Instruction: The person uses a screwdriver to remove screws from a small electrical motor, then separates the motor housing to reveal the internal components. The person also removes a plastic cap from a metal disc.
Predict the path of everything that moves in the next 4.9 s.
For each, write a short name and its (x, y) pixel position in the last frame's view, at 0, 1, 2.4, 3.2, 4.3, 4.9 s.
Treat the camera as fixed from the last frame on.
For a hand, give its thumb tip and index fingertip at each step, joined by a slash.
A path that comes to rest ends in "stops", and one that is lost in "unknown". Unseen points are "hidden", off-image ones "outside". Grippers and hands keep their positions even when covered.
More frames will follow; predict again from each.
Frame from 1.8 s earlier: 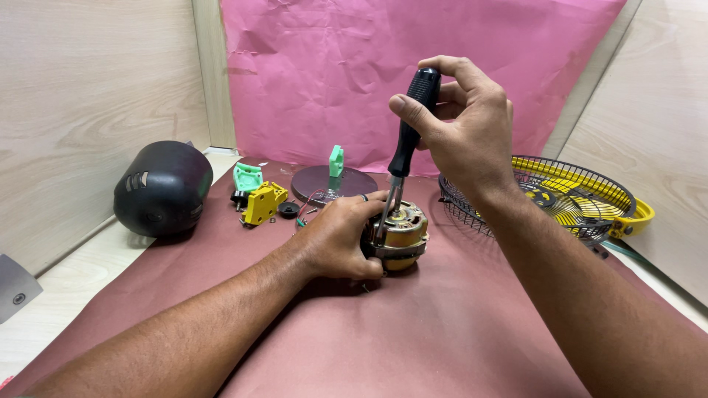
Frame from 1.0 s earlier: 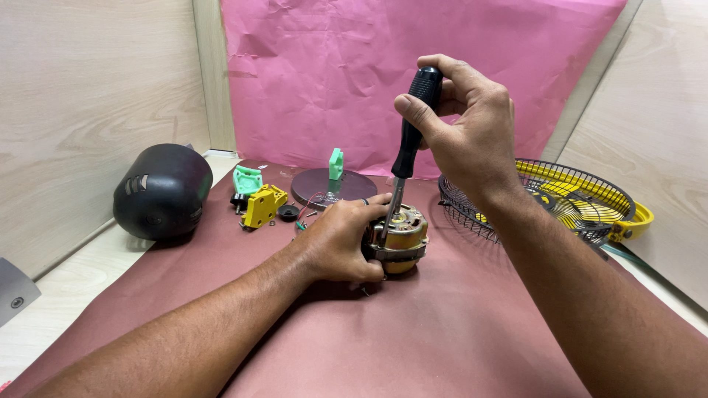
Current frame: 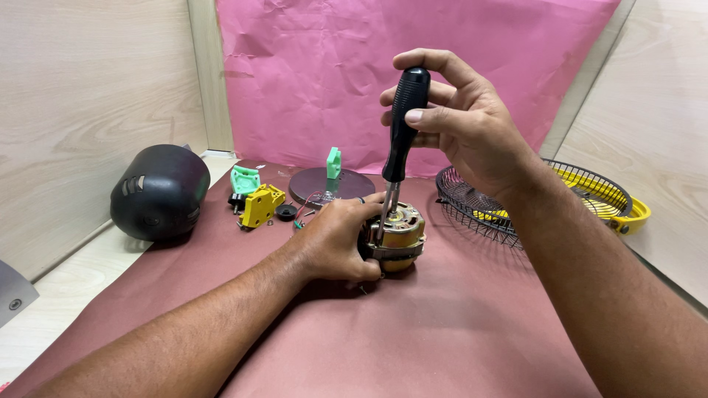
left hand: (380, 266)/(397, 208) (378, 262)/(378, 208) (384, 255)/(380, 214) (375, 253)/(373, 232) (379, 254)/(373, 236) (375, 254)/(369, 239)
right hand: (411, 121)/(400, 58) (395, 126)/(393, 56) (391, 124)/(400, 48) (406, 114)/(415, 48) (405, 118)/(418, 54) (411, 113)/(426, 48)

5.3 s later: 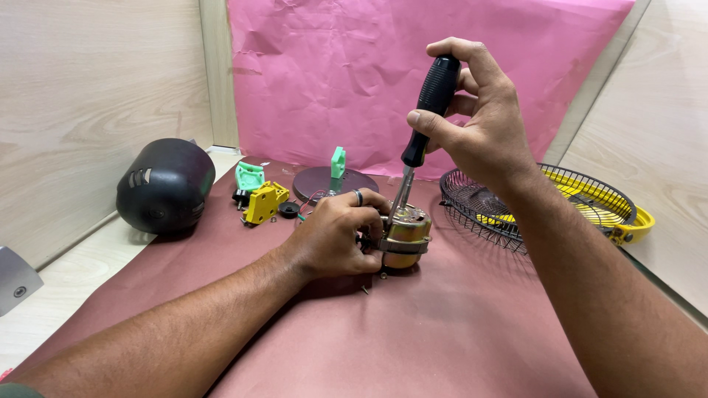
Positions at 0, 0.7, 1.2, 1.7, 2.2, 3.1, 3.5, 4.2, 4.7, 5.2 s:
black-handled screwdriver: (416, 147) (418, 146) (421, 146) (437, 135) (481, 206) (484, 246) stops
brass front motor housing: (408, 227) (407, 225) (409, 225) (408, 227) (406, 223) (381, 193) (377, 197) (363, 204) stops
brass rear motor housing: (403, 260) (402, 258) (402, 258) (402, 259) (400, 256) (396, 217) (398, 213) (393, 208) stops
copper-wound stator with wires: (405, 248) (404, 245) (405, 244) (404, 246) (402, 241) (390, 202) (384, 210) (376, 210) stops
left hand: (379, 250)/(373, 235) (381, 249)/(378, 233) (380, 249)/(376, 233) (377, 249)/(374, 236) (380, 251)/(383, 226) (378, 213)/(364, 201) (368, 207)/(371, 191) (366, 202)/(368, 195) (365, 203)/(368, 194) (355, 187)/(351, 187)
right hand: (414, 113)/(431, 50) (412, 113)/(431, 56) (421, 110)/(438, 56) (441, 94)/(455, 43) (445, 176)/(415, 144) (393, 240)/(400, 184) (382, 231)/(393, 185) (385, 222)/(401, 205) (386, 219)/(386, 209) (387, 219)/(388, 208)

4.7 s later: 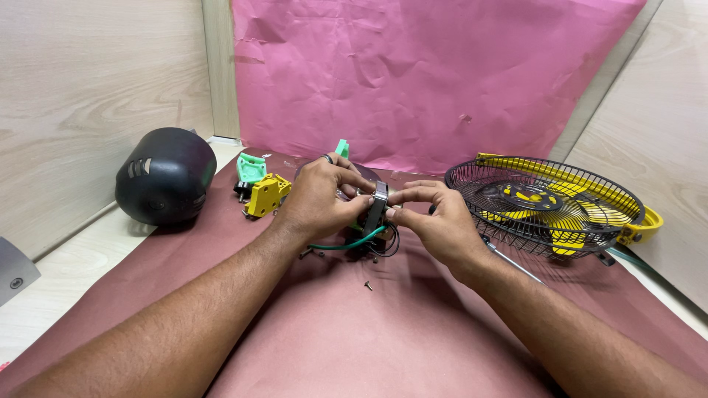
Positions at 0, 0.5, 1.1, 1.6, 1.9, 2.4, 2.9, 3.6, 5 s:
brass front motor housing: (364, 202) (362, 205) (366, 204) (362, 198) (365, 198) (326, 190) (318, 193) (346, 194) (365, 204)
brass rear motor housing: (391, 210) (392, 208) (392, 205) (392, 202) (395, 200) (415, 201) (438, 189) (397, 226) hidden
copper-wound stator with wires: (377, 206) (378, 207) (379, 206) (377, 201) (379, 199) (391, 205) (412, 190) (401, 202) hidden
steel rotor with shaft: hidden hidden hidden hidden hidden (336, 199) (335, 190) (350, 176) (391, 212)
left hand: (368, 199)/(372, 190) (358, 183)/(354, 182) (363, 254)/(365, 237) (369, 227)/(366, 171) (370, 224)/(372, 178) (334, 191)/(333, 166) (320, 169)/(327, 160) (321, 168)/(333, 157) (382, 238)/(388, 177)
right hand: (390, 216)/(389, 206) (391, 216)/(392, 204) (402, 213)/(401, 202) (385, 216)/(390, 176) (379, 219)/(378, 182) (398, 219)/(400, 178) (429, 206)/(426, 160) (413, 229)/(405, 180) (387, 228)/(382, 192)

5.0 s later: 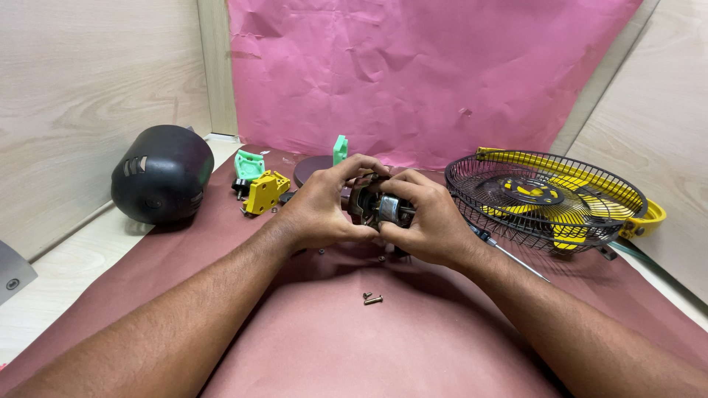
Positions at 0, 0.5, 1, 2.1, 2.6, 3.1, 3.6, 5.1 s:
brass front motor housing: (363, 201) (362, 198) (364, 199) (274, 146) (266, 139) (356, 172) (359, 174) hidden
copper-wound stator with wires: hidden hidden hidden (386, 192) (386, 192) (386, 192) (386, 192) (394, 167)
steel rotor with shaft: (389, 209) (392, 209) (396, 204) (399, 197) (374, 192) (398, 163) hidden hidden
left hand: (380, 235)/(387, 173) (375, 233)/(388, 169) (377, 233)/(383, 168) (292, 156)/(247, 126) (285, 138)/(242, 127) (364, 187)/(337, 158) (351, 196)/(332, 145) (384, 166)/(369, 154)
right hand: (386, 225)/(381, 189) (388, 225)/(379, 196) (384, 223)/(384, 201) (394, 214)/(378, 189) (366, 215)/(365, 178) (392, 176)/(399, 155) (409, 174)/(403, 160) (411, 213)/(412, 183)

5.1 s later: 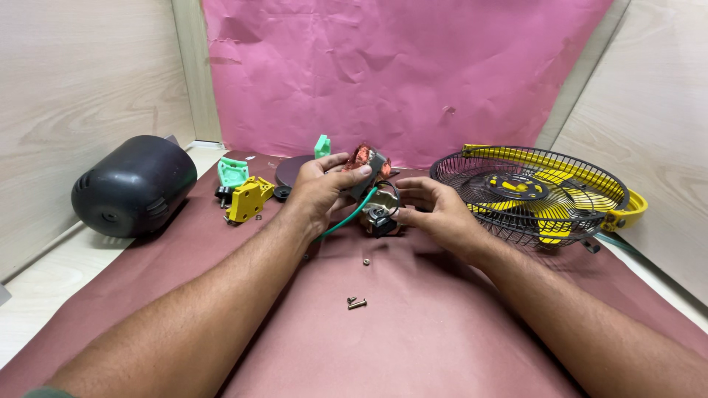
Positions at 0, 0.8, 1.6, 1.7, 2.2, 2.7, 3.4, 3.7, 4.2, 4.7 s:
copper-wound stator with wires: (368, 169) (348, 143) (386, 150) (386, 150) (388, 154) (402, 162) stops
left hand: (365, 167)/(350, 156) (332, 131)/(338, 135) (345, 242)/(346, 201) (346, 243)/(342, 204) (346, 237)/(336, 233) (298, 177)/(291, 171) (259, 186)/(259, 170) (268, 204)/(269, 187) (258, 204)/(275, 190) (264, 206)/(264, 195)
right hand: (394, 213)/(394, 184) (362, 181)/(381, 109) (369, 169)/(389, 154) (370, 169)/(392, 159) (384, 164)/(399, 162) (346, 186)/(350, 178) (334, 210)/(334, 198) (331, 193)/(333, 177) (345, 182)/(358, 180) (333, 196)/(334, 161)

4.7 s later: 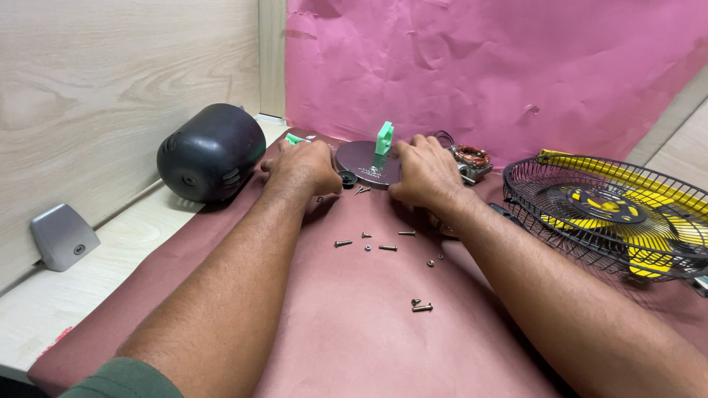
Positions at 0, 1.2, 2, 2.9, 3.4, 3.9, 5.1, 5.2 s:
metal disc with green plastic cap: (373, 163) (393, 160) (410, 133) (401, 100) (478, 156) (473, 132) (533, 274) (517, 282)
left hand: (328, 193)/(328, 182) (367, 163)/(356, 160) (373, 101)/(366, 100) (351, 37)/(352, 45) (411, 94)/(402, 100) (397, 77)/(390, 80) (441, 314)/(447, 286) (472, 354)/(468, 292)
right hand: (396, 192)/(402, 155) (379, 192)/(394, 176) (402, 189)/(409, 152) (462, 343)/(464, 337) (443, 311)/(435, 287) (413, 296)/(414, 264) (514, 272)/(500, 268) (513, 280)/(500, 274)

